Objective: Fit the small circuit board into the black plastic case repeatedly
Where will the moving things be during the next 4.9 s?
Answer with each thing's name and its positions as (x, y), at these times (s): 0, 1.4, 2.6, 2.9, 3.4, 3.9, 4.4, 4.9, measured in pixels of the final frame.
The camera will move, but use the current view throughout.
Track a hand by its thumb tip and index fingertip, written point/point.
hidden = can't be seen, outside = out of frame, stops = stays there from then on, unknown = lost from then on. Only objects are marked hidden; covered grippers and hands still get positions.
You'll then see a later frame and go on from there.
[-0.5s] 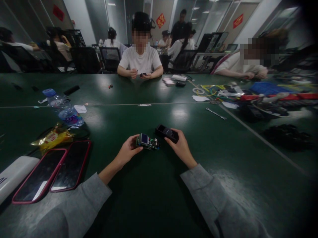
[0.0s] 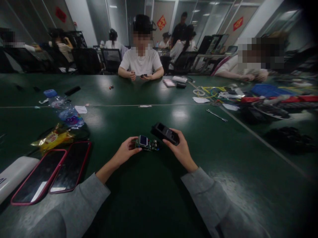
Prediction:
black plastic case: (165, 134) (148, 144) (149, 143) (148, 144) (152, 142) (172, 131) (171, 133) (170, 133)
left hand: (143, 149)/(141, 138) (140, 143)/(138, 136) (140, 143)/(142, 138) (141, 141)/(142, 139) (137, 135)/(143, 139) (138, 138)/(143, 139) stops
right hand: (163, 141)/(168, 131) (149, 150)/(152, 138) (154, 144)/(154, 136) (149, 150)/(151, 137) (151, 147)/(155, 136) (171, 135)/(178, 129) stops

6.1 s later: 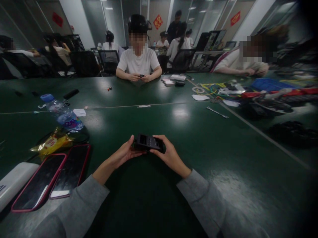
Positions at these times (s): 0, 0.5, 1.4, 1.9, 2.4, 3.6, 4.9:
left hand: (134, 135)/(142, 140) (136, 138)/(142, 140) (139, 144)/(142, 141) (139, 143)/(142, 139) (138, 142)/(140, 138) (138, 143)/(138, 135) (134, 138)/(137, 135)
right hand: (151, 150)/(153, 138) (151, 151)/(153, 139) (153, 147)/(152, 137) (153, 147)/(151, 141) (150, 150)/(152, 137) (150, 150)/(149, 137) (155, 144)/(159, 134)

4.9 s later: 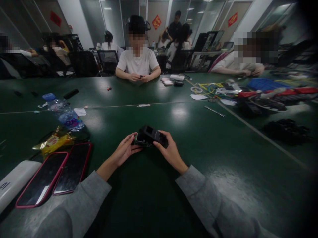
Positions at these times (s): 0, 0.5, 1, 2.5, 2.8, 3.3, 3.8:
black plastic case: (155, 136) (169, 130) (167, 132) (149, 141) (150, 143) stops
left hand: (135, 136)/(138, 133) (142, 147)/(139, 134) (139, 145)/(137, 137) (140, 150)/(138, 134) (140, 150)/(138, 133) (144, 153)/(140, 134) (143, 148)/(139, 134)
right hand: (155, 141)/(159, 131) (168, 135)/(173, 128) (166, 137)/(172, 128) (151, 148)/(151, 134) (151, 151)/(151, 137) stops

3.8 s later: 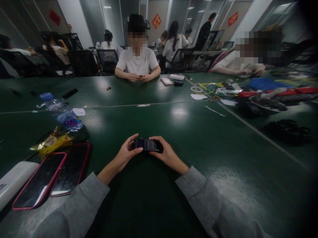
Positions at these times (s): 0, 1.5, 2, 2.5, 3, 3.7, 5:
black plastic case: (148, 145) (148, 143) (151, 140) (171, 127) (170, 130) (167, 130) (152, 142)
left hand: (142, 149)/(138, 134) (138, 143)/(140, 138) (134, 138)/(140, 138) stops
right hand: (151, 152)/(150, 140) (150, 150)/(151, 134) (152, 147)/(154, 135) (171, 133)/(178, 125) (170, 135)/(175, 127) (167, 136)/(172, 126) (155, 149)/(155, 135)

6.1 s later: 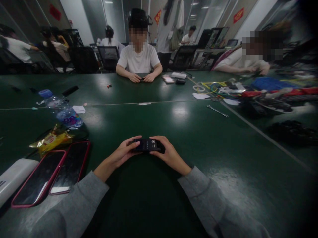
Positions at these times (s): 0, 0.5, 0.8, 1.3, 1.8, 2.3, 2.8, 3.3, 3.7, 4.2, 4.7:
black plastic case: (148, 145) (149, 143) (149, 142) (149, 141) (150, 141) (151, 142) (150, 142) (150, 142) (153, 140) (172, 128) (170, 130)
left hand: (139, 143)/(141, 136) (139, 140)/(140, 135) (139, 141)/(139, 135) (140, 142)/(139, 135) (145, 150)/(140, 134) (141, 148)/(140, 137) (139, 143)/(140, 137) (139, 141)/(140, 137) (136, 137)/(141, 138) (137, 142)/(139, 137) (137, 142)/(139, 136)
right hand: (152, 152)/(151, 138) (151, 151)/(151, 137) (151, 149)/(152, 135) (152, 149)/(152, 133) (152, 148)/(152, 134) (152, 148)/(153, 135) (151, 149)/(152, 135) (151, 150)/(152, 134) (153, 147)/(155, 134) (172, 133)/(177, 125) (170, 134)/(179, 123)

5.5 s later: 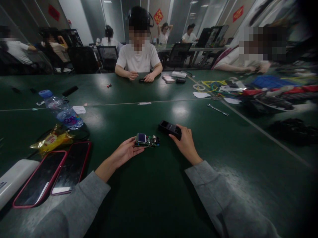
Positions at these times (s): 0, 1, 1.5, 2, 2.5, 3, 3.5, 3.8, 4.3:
black plastic case: (170, 130) (151, 141) (149, 143) (149, 143) (149, 142) (149, 143) (152, 141) (169, 128) (172, 130)
right hand: (171, 134)/(176, 124) (152, 149)/(153, 135) (153, 149)/(152, 137) (153, 149)/(152, 135) (152, 149)/(152, 134) (153, 149)/(152, 133) (153, 149)/(153, 135) (168, 135)/(174, 126) (172, 134)/(177, 126)

